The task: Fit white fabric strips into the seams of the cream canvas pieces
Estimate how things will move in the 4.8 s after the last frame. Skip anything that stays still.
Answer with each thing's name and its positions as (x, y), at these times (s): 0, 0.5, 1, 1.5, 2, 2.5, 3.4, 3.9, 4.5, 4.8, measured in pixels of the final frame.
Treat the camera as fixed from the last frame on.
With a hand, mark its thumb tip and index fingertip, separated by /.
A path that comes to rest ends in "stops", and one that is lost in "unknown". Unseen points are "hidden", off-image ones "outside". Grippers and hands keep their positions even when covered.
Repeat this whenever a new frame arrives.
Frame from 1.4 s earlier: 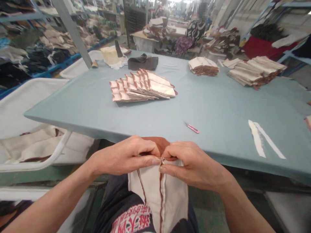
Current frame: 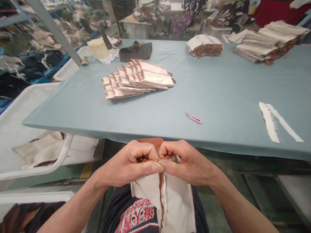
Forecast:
cream canvas piece with brown lining: (163, 191) (150, 189) (149, 194) (151, 192) (164, 188) (161, 187) (152, 189) (143, 198) (154, 199) (156, 188)
left hand: (165, 167)/(151, 173) (147, 157)/(144, 167) (141, 157)/(139, 165) (135, 163)/(140, 166) (138, 159)/(147, 164) (140, 157)/(147, 166) (146, 159)/(140, 167) (141, 176)/(132, 175) (144, 184)/(128, 198) (133, 177)/(124, 199)
right hand: (157, 162)/(168, 166) (158, 155)/(159, 167) (152, 160)/(158, 164) (150, 164)/(154, 166) (147, 154)/(157, 168) (158, 157)/(157, 168) (154, 160)/(159, 171) (148, 169)/(148, 179) (155, 174)/(160, 177) (168, 149)/(170, 159)

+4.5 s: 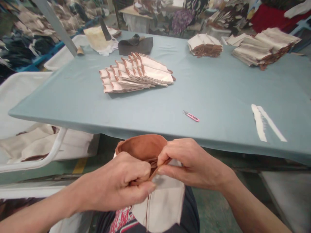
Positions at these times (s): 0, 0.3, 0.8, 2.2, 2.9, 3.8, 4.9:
cream canvas piece with brown lining: (155, 191) (158, 180) (149, 175) (158, 170) (156, 176) (160, 176) (145, 181)
left hand: (146, 177)/(130, 190) (135, 170)/(127, 191) (133, 157)/(137, 157) (160, 147)/(155, 160) (161, 149)/(151, 162) (163, 154)/(153, 163) (135, 154)/(130, 167)
right hand: (157, 168)/(161, 170) (170, 143)/(171, 154) (159, 162)/(171, 170) (156, 156)/(168, 154) (158, 153)/(167, 159) (161, 152)/(166, 158) (149, 157)/(154, 162)

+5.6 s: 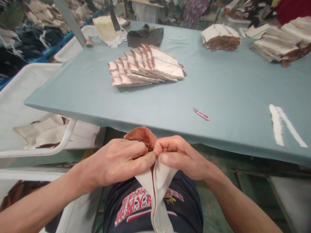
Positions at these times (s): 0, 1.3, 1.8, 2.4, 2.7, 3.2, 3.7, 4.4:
cream canvas piece with brown lining: (155, 176) (159, 177) (153, 179) (163, 177) (179, 182) (179, 178) (169, 181) (152, 187)
left hand: (144, 157)/(148, 161) (160, 157)/(150, 164) (151, 164)/(147, 171) (157, 161)/(157, 164) (185, 160)/(160, 165) (181, 169)/(164, 172) (175, 168)/(152, 173) (145, 198)/(122, 188)
right hand: (157, 161)/(162, 163) (161, 162)/(165, 170) (163, 172)/(163, 180) (173, 158)/(172, 170) (178, 156)/(178, 167) (187, 164)/(182, 173) (172, 163)/(176, 177) (175, 166)/(172, 174)

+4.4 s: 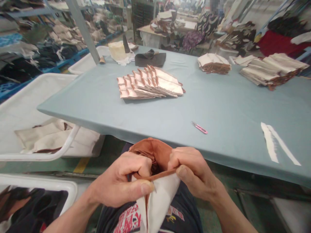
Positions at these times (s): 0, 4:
cream canvas piece with brown lining: (156, 188) (225, 157)
wide frayed white fabric strip: (269, 142) (239, 135)
left hand: (153, 192)/(130, 189) (238, 144)/(231, 141)
right hand: (177, 168)/(173, 180) (244, 141)/(244, 138)

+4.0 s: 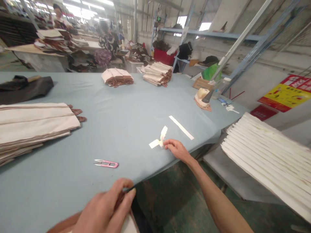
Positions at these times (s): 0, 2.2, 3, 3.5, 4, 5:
cream canvas piece with brown lining: (121, 225) outside hidden hidden hidden hidden
wide frayed white fabric strip: (160, 140) (141, 158) stops
narrow white fabric strip: (181, 127) (142, 173) hidden hidden hidden hidden
left hand: (136, 182)/(136, 176) outside unknown
right hand: (163, 146)/(164, 143) (137, 156)/(143, 164) unknown

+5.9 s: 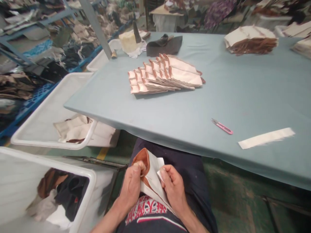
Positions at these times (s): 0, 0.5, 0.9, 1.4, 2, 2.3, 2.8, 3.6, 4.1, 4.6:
cream canvas piece with brown lining: (151, 176) (149, 178) (164, 173) (164, 171) (165, 166) (163, 163) (167, 160) (174, 154) (174, 160) (167, 168)
narrow white fabric strip: (160, 170) (158, 176) (184, 173) (182, 169) (181, 161) (183, 159) (181, 158) (191, 160) (191, 175) (176, 188)
left hand: (136, 163)/(138, 178) (142, 174)/(136, 185) (162, 158)/(163, 172) (172, 151)/(159, 169) (169, 145)/(161, 163) (168, 147)/(168, 164) (167, 154)/(168, 161) (190, 157)/(186, 161) (187, 165)/(178, 174) (170, 174)/(166, 180)
right hand: (161, 167)/(160, 175) (158, 170)/(157, 177) (182, 165)/(179, 171) (177, 160)/(170, 163) (174, 154)/(170, 153) (174, 154)/(173, 154) (169, 152)/(170, 153) (189, 155)/(187, 160) (184, 166)/(184, 168) (182, 172)/(177, 175)

